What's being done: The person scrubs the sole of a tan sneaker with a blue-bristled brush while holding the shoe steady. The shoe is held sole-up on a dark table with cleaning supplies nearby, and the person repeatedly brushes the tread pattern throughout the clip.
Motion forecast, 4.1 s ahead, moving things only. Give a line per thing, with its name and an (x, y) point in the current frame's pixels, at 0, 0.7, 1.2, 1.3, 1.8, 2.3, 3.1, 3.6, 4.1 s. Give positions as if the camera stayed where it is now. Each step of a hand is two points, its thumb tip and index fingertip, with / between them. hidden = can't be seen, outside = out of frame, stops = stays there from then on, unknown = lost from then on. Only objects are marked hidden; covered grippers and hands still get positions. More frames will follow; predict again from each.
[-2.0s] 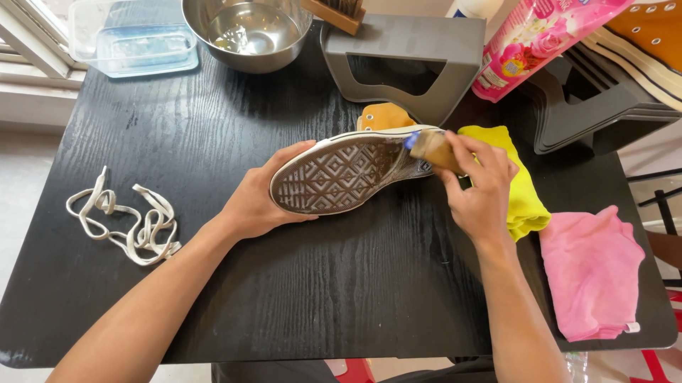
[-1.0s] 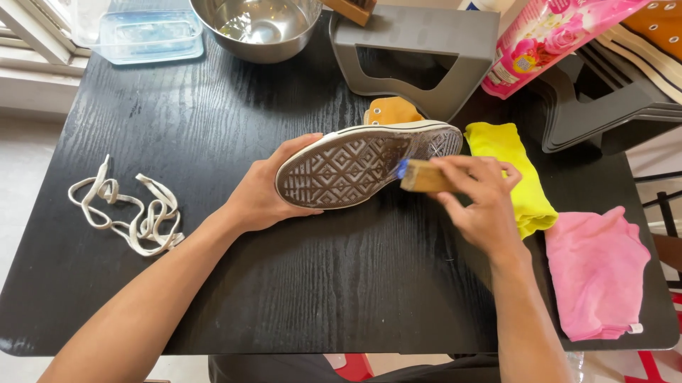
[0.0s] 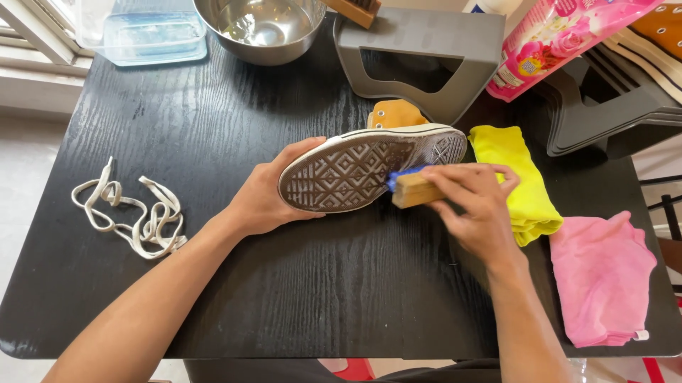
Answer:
wooden brush with blue bristles: (418, 187) (446, 163) (430, 181) (424, 190) (454, 153) (450, 151) (435, 152) (429, 158) (437, 155)
right hand: (428, 200)/(425, 176) (452, 185)/(455, 156) (439, 199)/(439, 172) (432, 206)/(431, 179) (444, 170)/(470, 140) (442, 164)/(470, 136) (425, 169)/(452, 140) (421, 176)/(451, 144) (430, 170)/(457, 140)

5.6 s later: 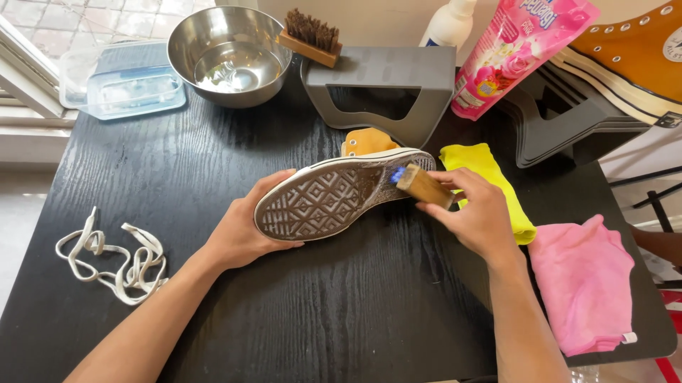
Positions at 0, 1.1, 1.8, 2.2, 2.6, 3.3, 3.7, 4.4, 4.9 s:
wooden brush with blue bristles: (421, 185) (421, 187) (434, 169) (431, 169) (420, 170) (426, 171) (409, 175) (405, 176) (386, 178)
left hand: (302, 244)/(293, 167) (290, 240)/(279, 157) (293, 248)/(282, 163) (296, 250)/(288, 171) (296, 250)/(287, 171) (298, 249)/(289, 170) (299, 251)/(293, 175) stops
right hand: (423, 208)/(429, 175) (434, 207)/(426, 177) (427, 178)/(450, 151) (422, 178)/(447, 153) (412, 181)/(435, 154) (419, 180)/(442, 153) (401, 187)/(425, 156) (397, 188)/(421, 157) (379, 193)/(401, 158)

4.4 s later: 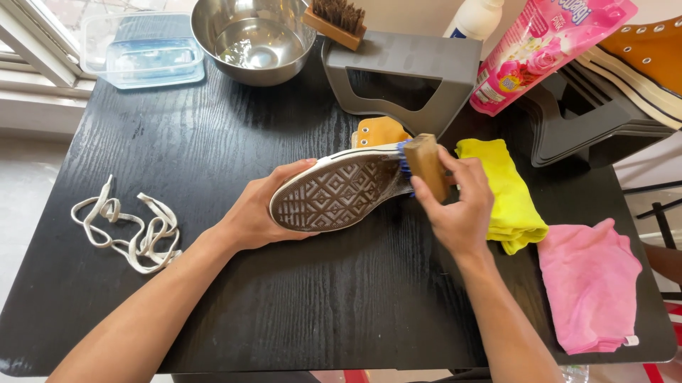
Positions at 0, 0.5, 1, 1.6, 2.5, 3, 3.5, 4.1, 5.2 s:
wooden brush with blue bristles: (424, 166) (405, 167) (432, 163) (450, 159) (449, 160) (458, 160) (454, 159) (416, 166) (442, 161)
right hand: (415, 178)/(441, 148) (397, 181)/(422, 147) (424, 176)/(446, 145) (440, 173)/(467, 137) (441, 176)/(464, 143) (451, 171)/(477, 142) (446, 170)/(475, 143) (405, 185)/(432, 150) (434, 176)/(460, 139)

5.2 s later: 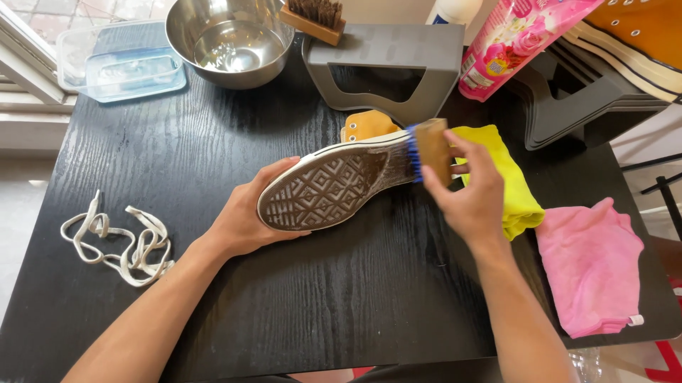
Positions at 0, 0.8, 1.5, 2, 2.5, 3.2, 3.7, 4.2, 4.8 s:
wooden brush with blue bristles: (430, 152) (420, 153) (454, 149) (445, 155) (421, 166) (446, 157) (428, 160) (424, 158) (443, 150)
right hand: (424, 168)/(447, 128) (414, 169)/(436, 131) (447, 160)/(474, 131) (437, 169)/(467, 133) (412, 186)/(439, 157) (437, 171)/(465, 150) (418, 177)/(446, 151) (417, 172)/(441, 144) (437, 160)/(463, 134)

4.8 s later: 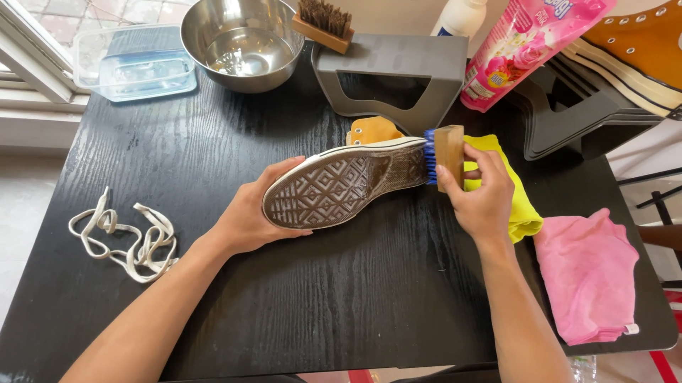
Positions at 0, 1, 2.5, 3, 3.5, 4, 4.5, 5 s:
wooden brush with blue bristles: (445, 157) (445, 157) (438, 160) (445, 159) (425, 162) (427, 158) (438, 152) (451, 161)
right hand: (439, 167)/(465, 142) (439, 165)/(465, 141) (430, 171)/(457, 147) (438, 169)/(463, 148) (416, 177)/(441, 151) (417, 171)/(443, 144) (433, 166)/(458, 139) (443, 172)/(469, 150)

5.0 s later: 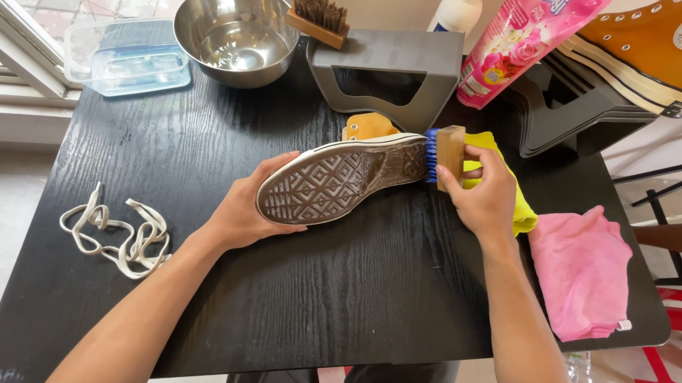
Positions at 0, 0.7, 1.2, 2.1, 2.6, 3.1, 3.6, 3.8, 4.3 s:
wooden brush with blue bristles: (447, 157) (421, 172) (414, 171) (410, 179) (393, 190) (384, 193) (402, 160) (416, 157) (443, 150)
right hand: (439, 168)/(464, 147) (411, 188)/(439, 163) (404, 189)/(431, 163) (426, 187)/(414, 166) (405, 196)/(393, 178) (397, 201)/(386, 184) (409, 176)/(413, 147) (423, 173)/(427, 142) (443, 168)/(456, 136)

